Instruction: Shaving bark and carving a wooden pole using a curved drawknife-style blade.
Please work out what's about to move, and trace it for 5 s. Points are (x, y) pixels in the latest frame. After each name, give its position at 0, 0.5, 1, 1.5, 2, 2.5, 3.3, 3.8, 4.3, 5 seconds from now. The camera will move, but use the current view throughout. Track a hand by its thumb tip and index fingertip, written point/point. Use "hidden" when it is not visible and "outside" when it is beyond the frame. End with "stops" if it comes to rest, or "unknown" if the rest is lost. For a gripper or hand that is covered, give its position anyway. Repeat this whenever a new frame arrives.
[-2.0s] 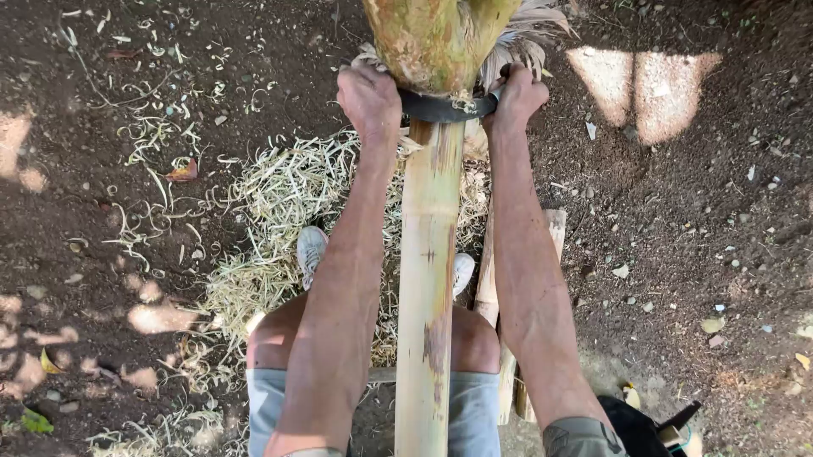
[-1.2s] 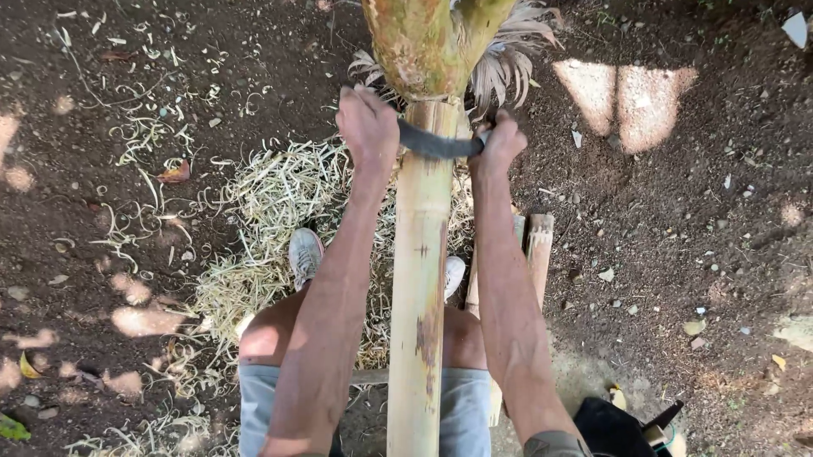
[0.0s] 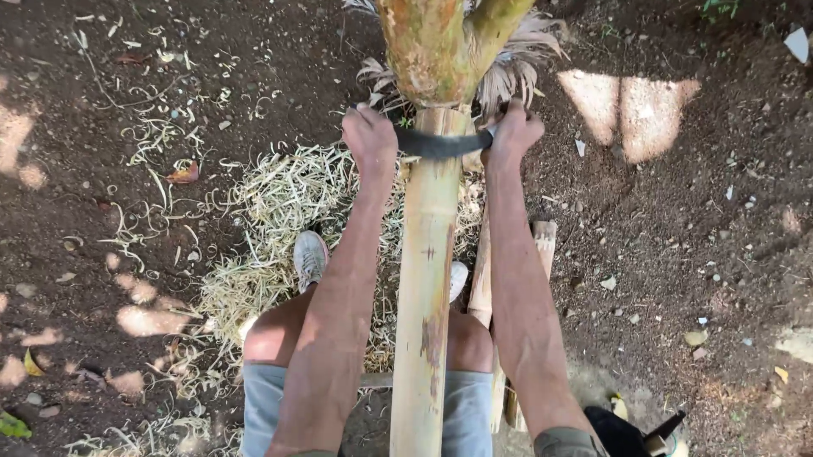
curved sickle-like blade: (440, 147) (440, 136) (424, 267) (430, 347) (451, 353) (449, 227) (437, 157) (438, 127) (443, 181) (443, 145)
left hand: (365, 105)/(380, 122) (363, 93)/(375, 114) (349, 225)/(361, 236) (357, 312)/(368, 314) (391, 317)/(399, 322) (373, 175)/(384, 190) (352, 115)/(369, 130) (349, 87)/(361, 101) (363, 151)/(380, 161) (365, 110)/(370, 122)
right hand: (512, 101)/(508, 105) (520, 84)/(516, 93) (501, 213)/(500, 208) (447, 333)/(454, 320) (527, 323)/(507, 315) (533, 182)/(529, 177) (520, 103)/(518, 112) (514, 82)/(515, 82) (520, 124)/(520, 128) (523, 95)/(520, 93)

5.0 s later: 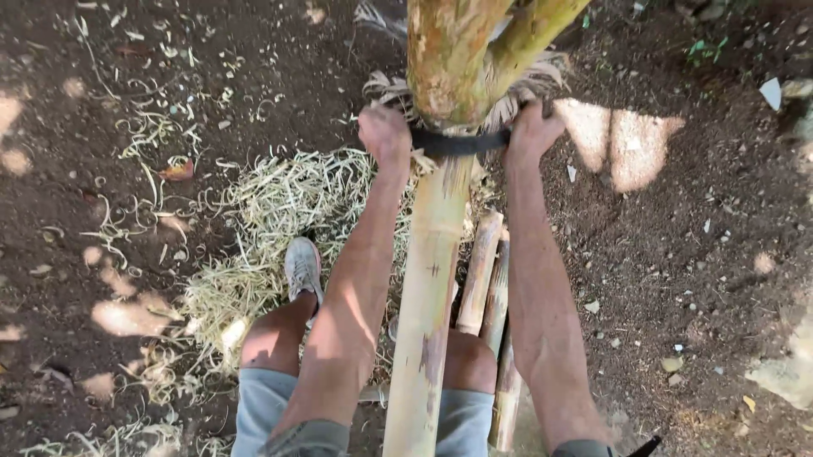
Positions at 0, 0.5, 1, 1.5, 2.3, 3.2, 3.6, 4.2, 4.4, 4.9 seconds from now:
curved sickle-like blade: (453, 145) (453, 185) (454, 149) (447, 209) (457, 138) (435, 222) (434, 243) (445, 218) (447, 202) (448, 166)
left hand: (381, 104)/(385, 116) (374, 143)/(387, 158) (378, 107)/(385, 122) (372, 173)/(388, 184) (377, 101)/(387, 117) (359, 217)/(367, 222) (447, 343)/(416, 306) (413, 254)/(399, 240) (386, 158)/(395, 174) (383, 118)/(390, 137)
right hand: (533, 102)/(530, 101) (528, 136)/(527, 138) (530, 100)/(528, 102) (528, 148)/(530, 152) (541, 87)/(539, 92) (506, 179)/(504, 182) (507, 200)/(504, 205) (520, 183)/(517, 188) (515, 166)/(511, 171) (520, 131)/(519, 137)

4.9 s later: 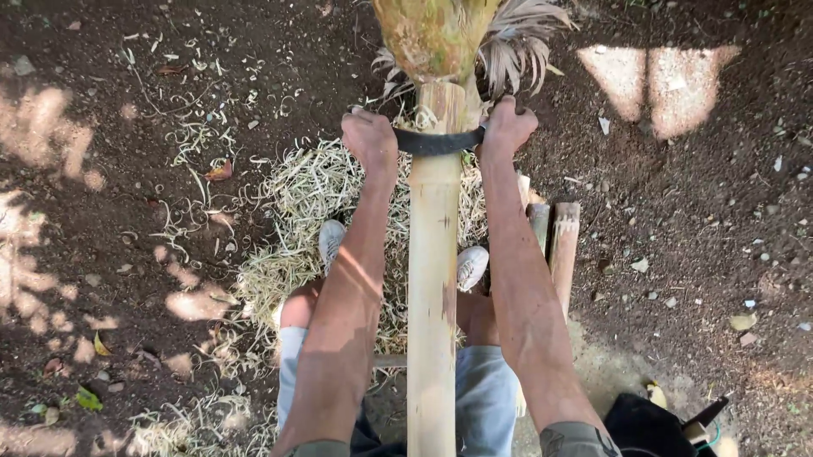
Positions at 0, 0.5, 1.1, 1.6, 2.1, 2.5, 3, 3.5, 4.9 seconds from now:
curved sickle-like blade: (434, 145) (437, 114) (434, 163) (437, 134) (444, 128) (432, 180) (435, 119) (423, 163) (408, 120)
left hand: (358, 104)/(369, 123) (359, 73)/(371, 89) (362, 122)/(370, 141) (360, 91)/(370, 110) (366, 75)/(378, 88) (363, 129)/(369, 141) (355, 70)/(366, 87) (346, 128)/(360, 144) (333, 91)/(341, 106)
right hand: (509, 97)/(510, 104) (514, 66)/(510, 71) (506, 121)/(506, 128) (509, 90)/(510, 94) (511, 95)/(504, 96) (493, 147)/(486, 150) (501, 82)/(496, 85) (497, 110)/(493, 115) (487, 71)/(485, 76)

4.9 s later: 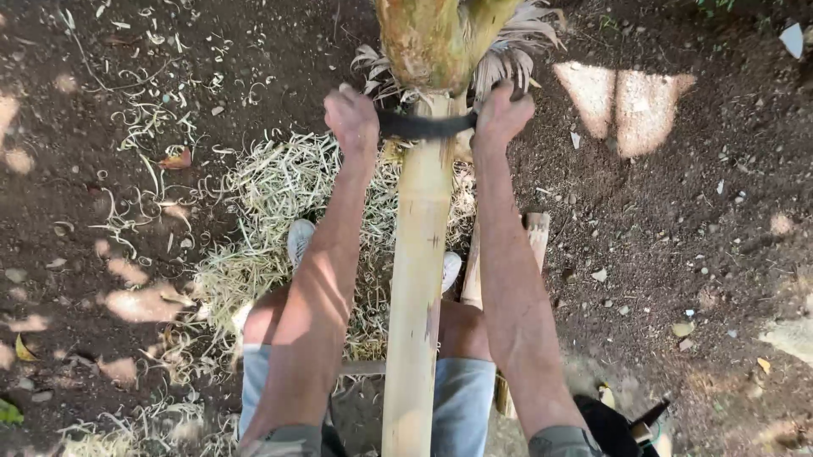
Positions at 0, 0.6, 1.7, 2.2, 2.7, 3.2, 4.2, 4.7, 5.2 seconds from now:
curved sickle-like blade: (423, 127) (433, 154) (431, 195) (435, 142) (433, 167) (443, 153) (445, 195) (438, 121) (426, 177)
left hand: (349, 91)/(355, 107) (357, 125)/(373, 142) (361, 151)/(371, 162) (364, 107)/(372, 115) (359, 125)/(370, 138) (361, 105)/(375, 121) (374, 163)/(386, 172) (361, 99)/(371, 111) (351, 149)/(361, 152)
right hand: (506, 86)/(502, 89) (518, 92)/(514, 99) (514, 143)/(514, 147) (524, 86)/(523, 95) (517, 126)/(512, 130) (515, 105)/(508, 109) (528, 133)/(534, 136) (536, 60)/(538, 65) (510, 117)/(507, 122)

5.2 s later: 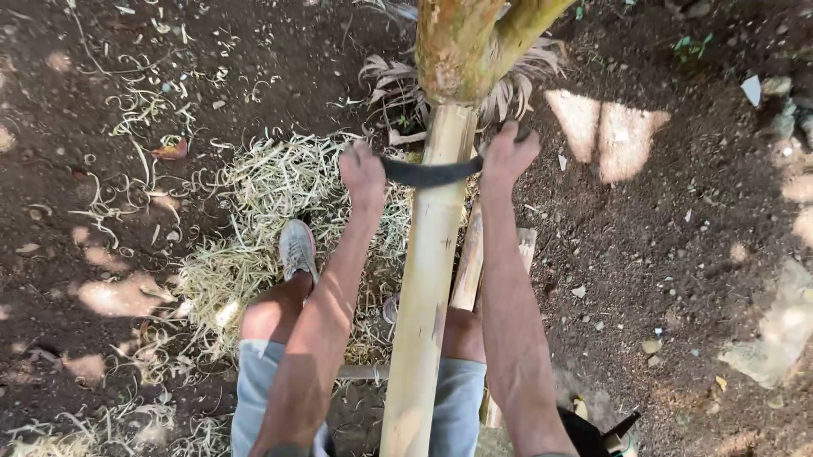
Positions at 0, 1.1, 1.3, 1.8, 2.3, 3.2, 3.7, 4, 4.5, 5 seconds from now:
curved sickle-like blade: (428, 175) (434, 260) (444, 241) (452, 202) (460, 160) (447, 209) (447, 173) (452, 158) (448, 159) (441, 199)
long pale shaved bamboo pole: (426, 284) (430, 347) (428, 325) (425, 302) stops
left hand: (359, 142)/(368, 147) (441, 369)/(429, 349) (394, 302)/(399, 305) (395, 162)/(399, 178) (407, 119)/(409, 132) (390, 175)/(396, 186) (389, 145)/(395, 160) (390, 122)/(398, 141) (389, 115)/(392, 133) (388, 160)/(395, 178)
right hand: (509, 124)/(507, 129) (507, 229)/(504, 233) (514, 219)/(513, 226) (519, 177)/(514, 181) (527, 134)/(522, 141) (516, 175)/(514, 176) (518, 142)/(514, 147) (527, 114)/(520, 123) (524, 123)/(523, 125) (511, 169)/(509, 173)

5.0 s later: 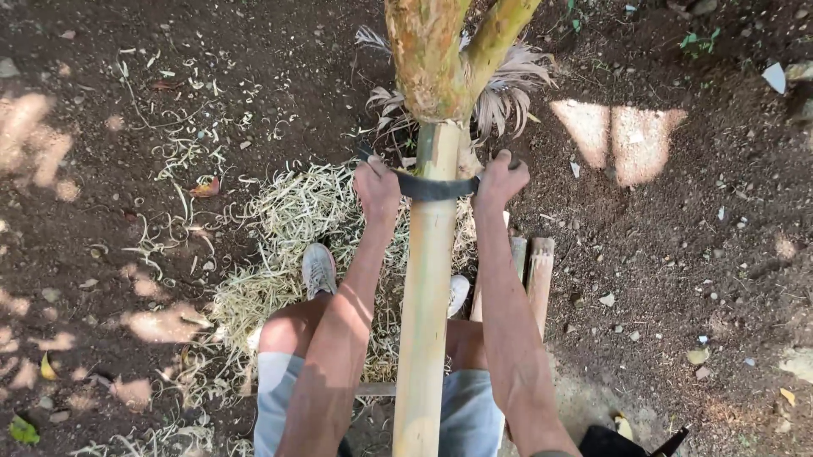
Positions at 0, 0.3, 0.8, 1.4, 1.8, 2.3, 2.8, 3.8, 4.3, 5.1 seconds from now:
curved sickle-like blade: (433, 189) (441, 154) (446, 143) (440, 176) (444, 135) (441, 158) (439, 159) (431, 184) (427, 182) (421, 118)
left hand: (374, 155)/(384, 172) (377, 117)/(388, 135) (384, 113)/(388, 128) (379, 132)/(388, 146) (382, 93)/(387, 108) (377, 125)/(388, 135) (376, 122)/(386, 137) (369, 150)/(381, 166) (359, 155)/(377, 169) (353, 94)/(362, 111)
right hand: (503, 154)/(501, 158) (512, 115)/(507, 122) (511, 114)/(508, 122) (496, 145)/(493, 147) (503, 103)/(497, 107) (506, 119)/(501, 121) (501, 125)/(498, 127) (503, 138)/(502, 139) (501, 127)/(500, 131) (500, 76)/(508, 83)

